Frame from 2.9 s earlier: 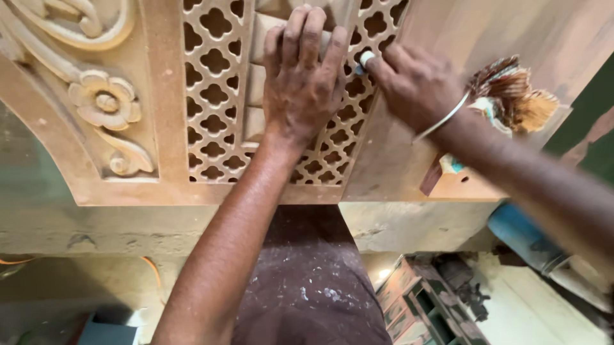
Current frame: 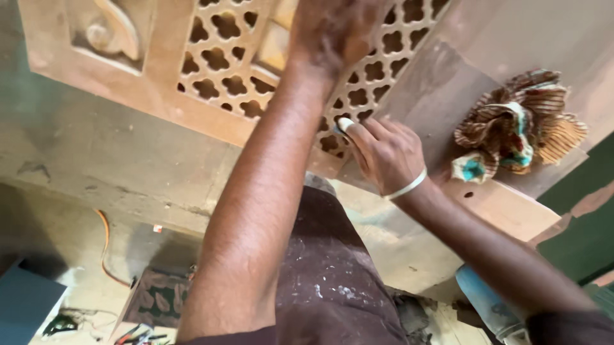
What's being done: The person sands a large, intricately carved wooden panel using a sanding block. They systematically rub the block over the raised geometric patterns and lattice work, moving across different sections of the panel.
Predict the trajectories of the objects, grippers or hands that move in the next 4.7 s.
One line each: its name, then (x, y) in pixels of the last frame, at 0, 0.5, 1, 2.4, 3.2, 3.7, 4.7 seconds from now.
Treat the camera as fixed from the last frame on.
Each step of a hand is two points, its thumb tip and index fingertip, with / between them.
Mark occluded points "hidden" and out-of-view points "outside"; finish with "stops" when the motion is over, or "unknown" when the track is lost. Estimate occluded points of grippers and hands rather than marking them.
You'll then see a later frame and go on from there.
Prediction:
small folded dark sandpaper piece: (342, 132) (342, 114) (376, 130) (355, 122) (344, 123) (347, 113) (340, 107)
right hand: (352, 136)/(349, 122) (351, 127)/(351, 121) (383, 134)/(374, 132) (394, 127)/(396, 131) (392, 152)/(392, 145) (385, 139)/(379, 138) (371, 164)/(368, 158)

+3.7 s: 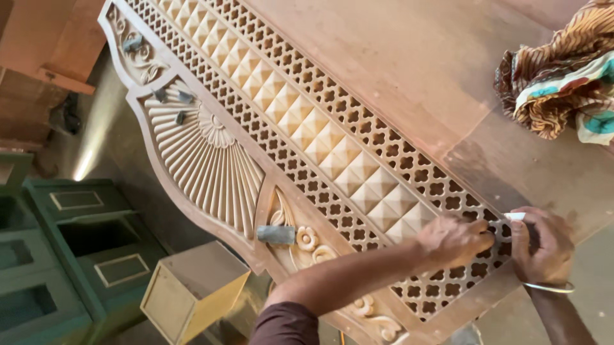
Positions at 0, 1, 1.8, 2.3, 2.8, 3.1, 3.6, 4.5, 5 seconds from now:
small folded dark sandpaper piece: (489, 231) (481, 236) (488, 247) (490, 238) (489, 245) (501, 297) (500, 254) (464, 221) (464, 226)
left hand: (482, 246)/(485, 243) (467, 244)/(486, 238) (463, 246)/(483, 235) (465, 238)/(486, 235) (475, 239)/(485, 233) (499, 295)/(503, 286) (465, 253)/(480, 232) (455, 217)/(457, 197) (460, 217)/(453, 207)
right hand: (517, 220)/(517, 221) (545, 235)/(542, 232) (501, 341)/(528, 337) (532, 249)/(546, 230) outside (545, 328)/(553, 309) (512, 267)/(514, 260) (480, 235)/(473, 222) (486, 237)/(481, 233)

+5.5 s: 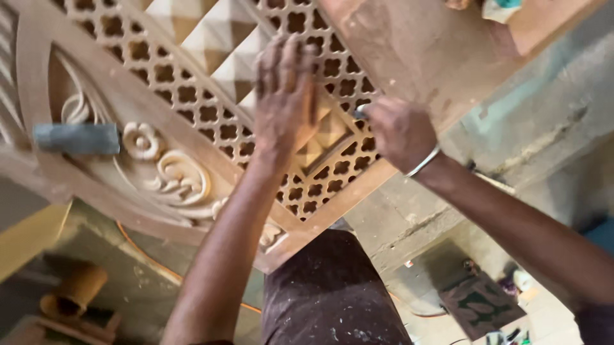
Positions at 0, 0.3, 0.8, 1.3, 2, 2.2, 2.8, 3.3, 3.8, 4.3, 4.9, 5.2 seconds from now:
small folded dark sandpaper piece: (359, 114) (342, 94) (345, 88) (354, 78) (373, 122) (369, 151) (340, 182) (316, 186) (249, 159) (245, 145) (202, 127) (209, 135)
right hand: (384, 106)/(374, 104) (359, 82)/(357, 84) (349, 87)/(352, 83) (361, 87)/(357, 84) (381, 127)/(386, 131) (369, 161)/(371, 153) (346, 189)/(345, 178) (313, 191)/(319, 169) (251, 165)/(256, 162) (232, 150)/(238, 148) (207, 134)/(208, 129) (214, 136)/(217, 128)

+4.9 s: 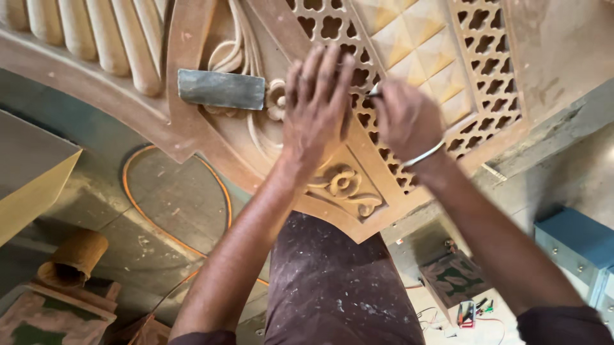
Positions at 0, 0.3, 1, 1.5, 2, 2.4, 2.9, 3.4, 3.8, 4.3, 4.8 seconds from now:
small folded dark sandpaper piece: (372, 95) (371, 104) (352, 42) (357, 19) (341, 27) (343, 42) (146, 33) outside (241, 231) outside outside
long grey-blue sandpaper piece: (222, 89) (222, 89) (222, 89) (222, 89) (214, 88) (144, 56) hidden hidden hidden hidden hidden
left hand: (347, 92)/(346, 53) (336, 45)/(328, 7) (327, 59)/outside (287, 63)/(299, 17) (215, 112)/(194, 60) (171, 87)/(131, 21) unknown
right hand: (376, 103)/(381, 98) (378, 106)/(383, 97) (356, 57)/(362, 50) (337, 16)/(350, 16) (333, 26)/(346, 26) (330, 35)/(337, 36) (131, 35)/(147, 32) outside (254, 254)/(255, 247) outside outside

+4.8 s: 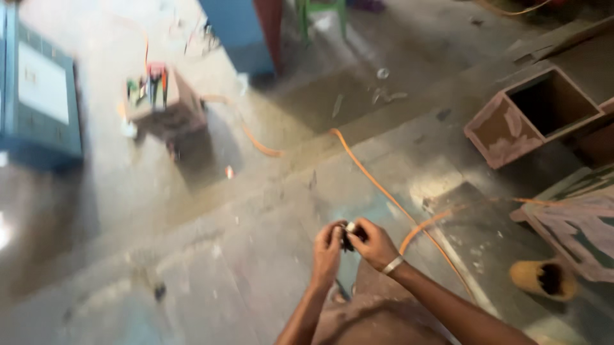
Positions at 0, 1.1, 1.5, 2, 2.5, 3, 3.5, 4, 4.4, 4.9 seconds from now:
small folded dark sandpaper piece: (348, 236) outside outside outside outside outside outside outside outside outside
left hand: (341, 229)/(346, 223) outside outside outside outside outside outside outside outside outside
right hand: (349, 235)/(352, 234) outside outside outside outside outside outside outside outside outside

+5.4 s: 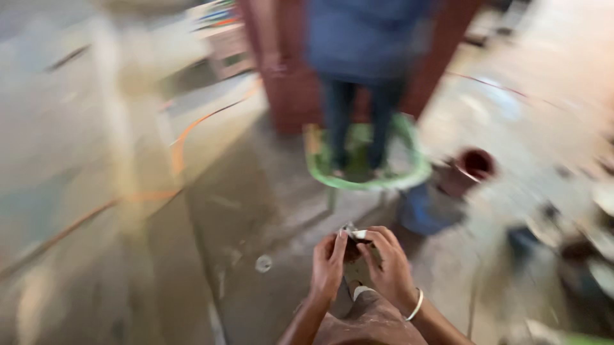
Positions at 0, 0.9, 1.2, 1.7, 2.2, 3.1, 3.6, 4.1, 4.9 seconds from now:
small folded dark sandpaper piece: (352, 243) (128, 191) (47, 181) outside outside outside outside hidden hidden
left hand: (343, 234)/(354, 236) (133, 199)/(131, 197) (42, 184)/(27, 177) outside outside outside outside outside outside
right hand: (359, 245)/(361, 235) (126, 191)/(128, 188) (59, 180)/(65, 180) outside outside outside outside outside outside

